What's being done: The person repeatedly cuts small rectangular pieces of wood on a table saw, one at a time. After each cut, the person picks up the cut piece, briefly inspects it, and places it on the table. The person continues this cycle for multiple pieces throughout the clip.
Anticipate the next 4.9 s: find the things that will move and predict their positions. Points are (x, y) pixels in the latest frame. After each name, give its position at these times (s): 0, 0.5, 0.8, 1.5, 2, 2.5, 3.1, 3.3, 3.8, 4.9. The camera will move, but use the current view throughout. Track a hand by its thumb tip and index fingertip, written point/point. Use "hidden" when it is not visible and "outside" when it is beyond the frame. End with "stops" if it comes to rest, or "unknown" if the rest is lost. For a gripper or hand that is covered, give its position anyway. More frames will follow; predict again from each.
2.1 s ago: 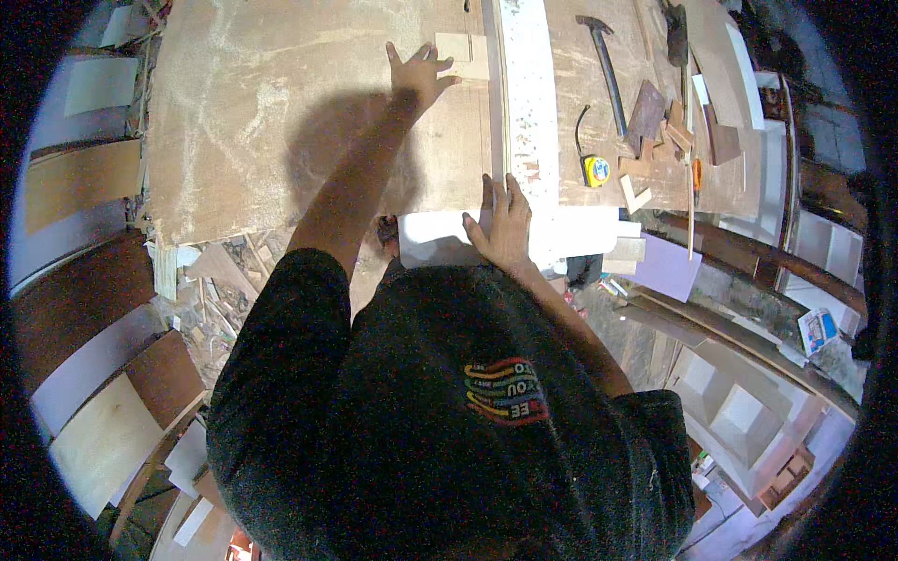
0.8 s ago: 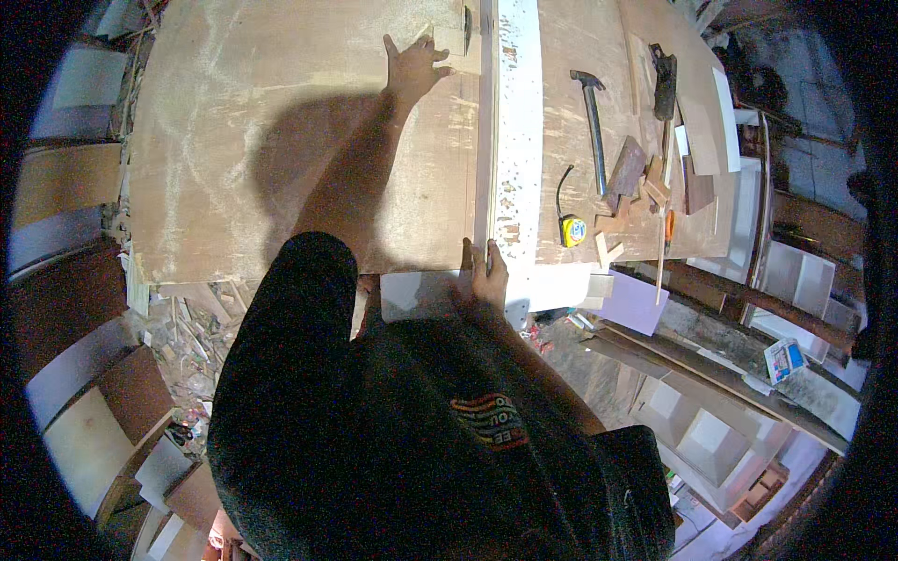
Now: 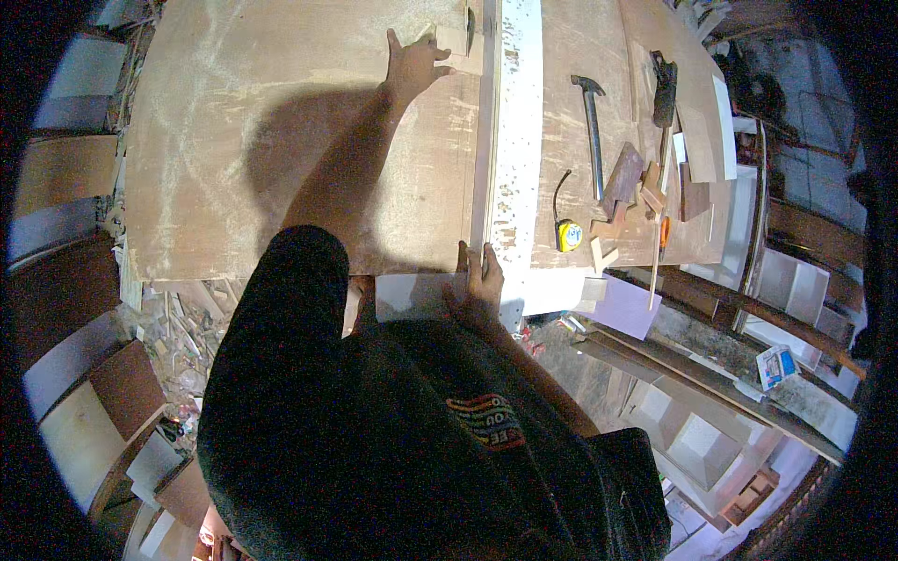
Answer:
plywood piece cut to an L shape: (462, 52) (458, 83) (450, 148) (419, 182) (443, 188) (440, 170) (446, 167) (447, 160) (452, 99) (457, 73)
left hand: (449, 71)/(445, 52) (444, 106)/(441, 86) (432, 173)/(427, 151) (411, 202)/(391, 167) (427, 184)/(422, 158) (438, 214)/(424, 170) (436, 197)/(433, 160) (438, 191)/(436, 155) (438, 126)/(433, 98) (444, 97)/(438, 71)

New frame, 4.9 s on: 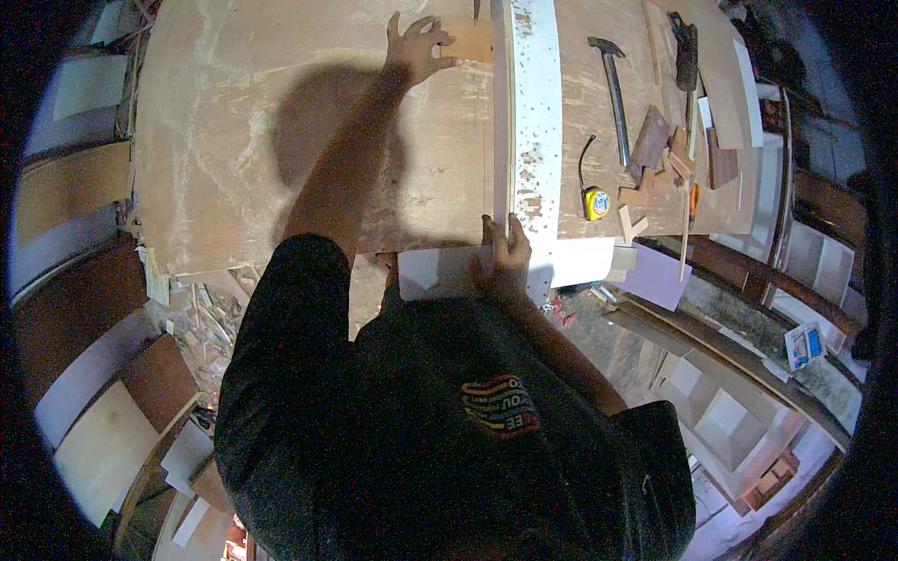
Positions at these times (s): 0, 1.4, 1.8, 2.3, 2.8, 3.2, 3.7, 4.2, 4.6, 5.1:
plywood piece cut to an L shape: (467, 41) (471, 29) (471, 25) (470, 22) (471, 21) (469, 39) (467, 68) (453, 151) (503, 239) (528, 295)
small square plywood offcut: hidden hidden hidden hidden hidden hidden hidden hidden (478, 209) (497, 287)
left hand: (457, 66)/(448, 41) (455, 50)/(448, 28) (456, 47)/(448, 24) (456, 43)/(448, 20) (454, 43)/(447, 23) (454, 66)/(448, 43) (452, 97)/(446, 74) (439, 184)/(432, 158) (456, 253)/(445, 226) (474, 306)/(464, 290)
right hand: (480, 251)/(497, 219) (481, 258)/(496, 221) (479, 258)/(491, 222) (478, 260)/(491, 223) (480, 260)/(490, 223) (480, 256)/(492, 220) (474, 253)/(492, 216) (472, 251)/(496, 216) (503, 246)/(493, 230) (516, 306)/(510, 284)

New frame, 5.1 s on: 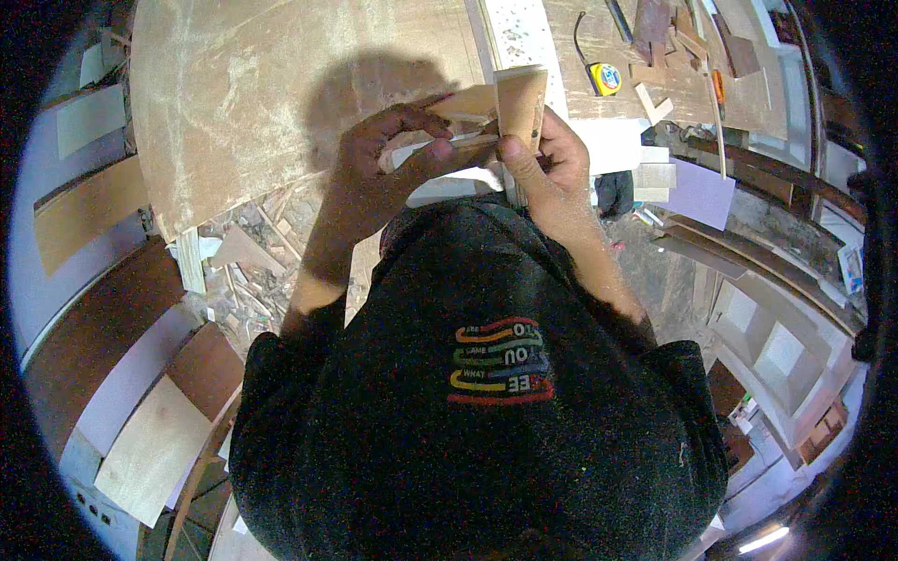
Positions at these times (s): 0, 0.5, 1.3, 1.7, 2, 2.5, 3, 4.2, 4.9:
plywood piece cut to an L shape: (516, 129) (480, 149) (542, 139) (592, 148) (639, 132) (661, 147) (661, 157) (649, 157) (645, 120)
L-shaped plywood piece: (654, 111) (654, 111) (654, 111) (654, 111) (654, 111) (652, 112) (646, 115) (639, 94) (637, 94)
small square plywood offcut: (460, 107) (420, 124) (332, 99) (312, 95) (306, 103) stops
left hand: (449, 149)/(439, 140) (401, 143)/(401, 139) (438, 144)/(435, 115) (328, 89)/(306, 80) (417, 67)/(398, 53) (639, 92)/(640, 81) (629, 112)/(628, 103) (620, 100)/(628, 82) (614, 93)/(622, 82)
right hand: (501, 139)/(495, 126) (468, 149)/(445, 123) (537, 131)/(540, 125) (591, 143)/(596, 139) (637, 132)/(646, 129) (662, 145)/(672, 140) (664, 155)/(666, 151) (652, 155)/(658, 150) (653, 124)/(655, 113)

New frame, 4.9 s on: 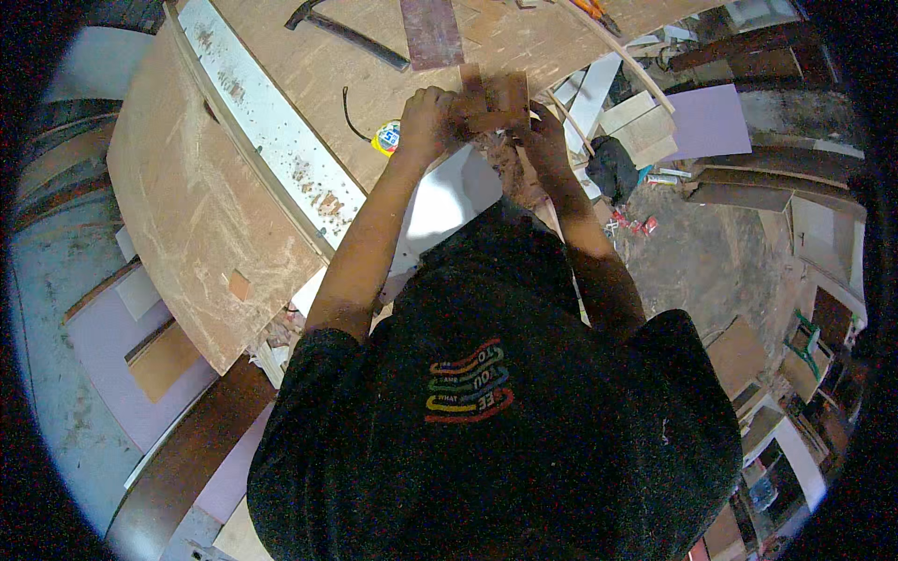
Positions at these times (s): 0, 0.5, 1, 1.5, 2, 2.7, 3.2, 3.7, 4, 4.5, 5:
plywood piece cut to an L shape: (515, 116) (530, 123) (544, 122) (491, 100) (494, 92) (499, 80) stops
L-shaped plywood piece: (471, 102) (469, 100) (465, 97) (436, 126) (443, 157) (443, 208) (445, 201) (418, 179) (473, 132) (504, 96) (608, 153)
left hand: (451, 121)/(452, 102) (467, 127)/(453, 106) (454, 118)/(449, 97) (415, 149)/(403, 120) (388, 171)/(394, 153) (381, 247)/(290, 241) (349, 228)/(326, 240) (371, 201)/(351, 176) (439, 166)/(431, 128) (479, 120)/(473, 91) (493, 106)/(475, 83)
right hand: (508, 122)/(518, 101) (527, 124)/(532, 111) (543, 122)/(548, 111) (490, 77)/(512, 63) (441, 166)/(434, 123) (484, 214)/(451, 180) (454, 214)/(441, 174) (419, 175)/(411, 154) (485, 112)/(477, 100) (528, 73)/(525, 72) (596, 147)/(595, 153)

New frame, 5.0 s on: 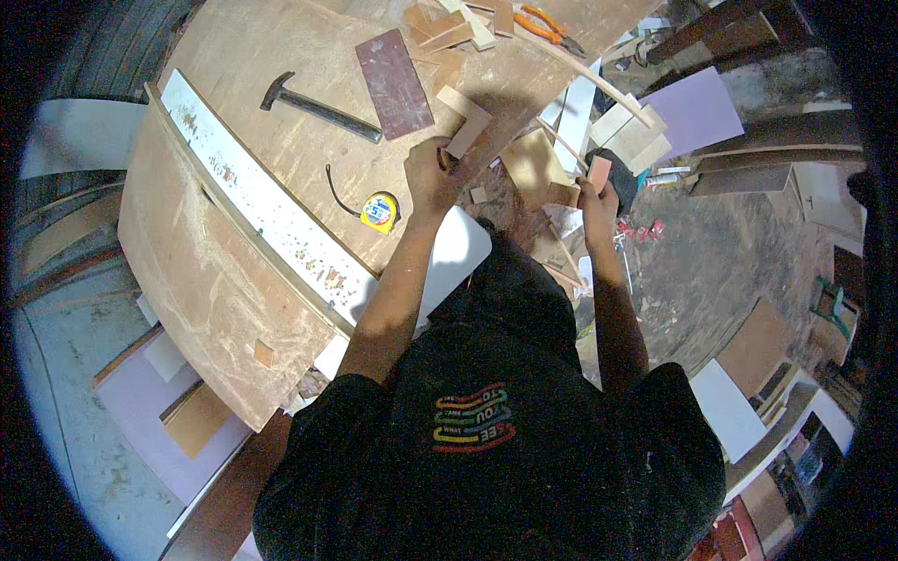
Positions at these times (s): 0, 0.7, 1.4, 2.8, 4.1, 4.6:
plywood piece cut to an L shape: (473, 121) (411, 157) (371, 233) (438, 285) (450, 242) (448, 168)
L-shaped plywood piece: (592, 182) (552, 153) (420, 284) (493, 337) (513, 277) (554, 120)
left hand: (470, 158)/(449, 139) (417, 194)/(393, 167) (392, 272)/(358, 251) (351, 345)/(356, 314) (399, 293)/(392, 262) (439, 190)/(437, 166)
right hand: (580, 178)/(581, 184) (542, 139)/(548, 144) (361, 261)/(367, 251) (422, 321)/(377, 253) (459, 242)/(438, 222) (529, 117)/(542, 117)

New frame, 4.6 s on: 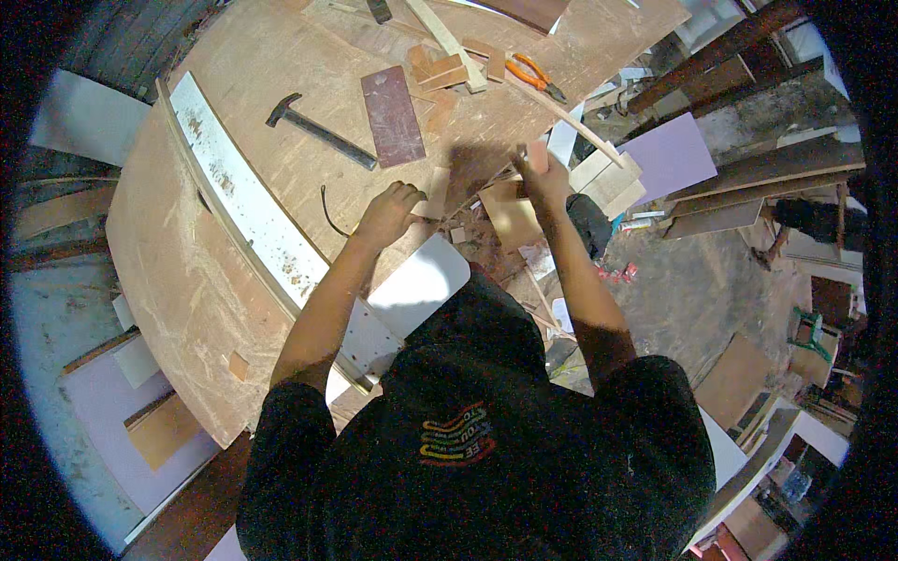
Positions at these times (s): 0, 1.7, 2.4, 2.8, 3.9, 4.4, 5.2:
plywood piece cut to an L shape: (434, 201) hidden hidden hidden (363, 193) (366, 222) (367, 184)
L-shaped plywood piece: (535, 160) (619, 212) (589, 302) (424, 239) (383, 219) (385, 240) (384, 226)
L-shaped plywood piece: (443, 73) (535, 120) (590, 56) stops
left hand: (424, 220)/(424, 196) (514, 144)/(511, 132) (593, 112)/(581, 94) (403, 207)/(430, 199) (322, 225)/(361, 190) (349, 231)/(371, 210) (352, 230)/(386, 215)
right hand: (512, 156)/(524, 156) (592, 207)/(606, 209) (563, 308)/(576, 307) (422, 243)/(435, 216) (396, 196)/(394, 168) (390, 225)/(363, 202) (418, 208)/(394, 190)

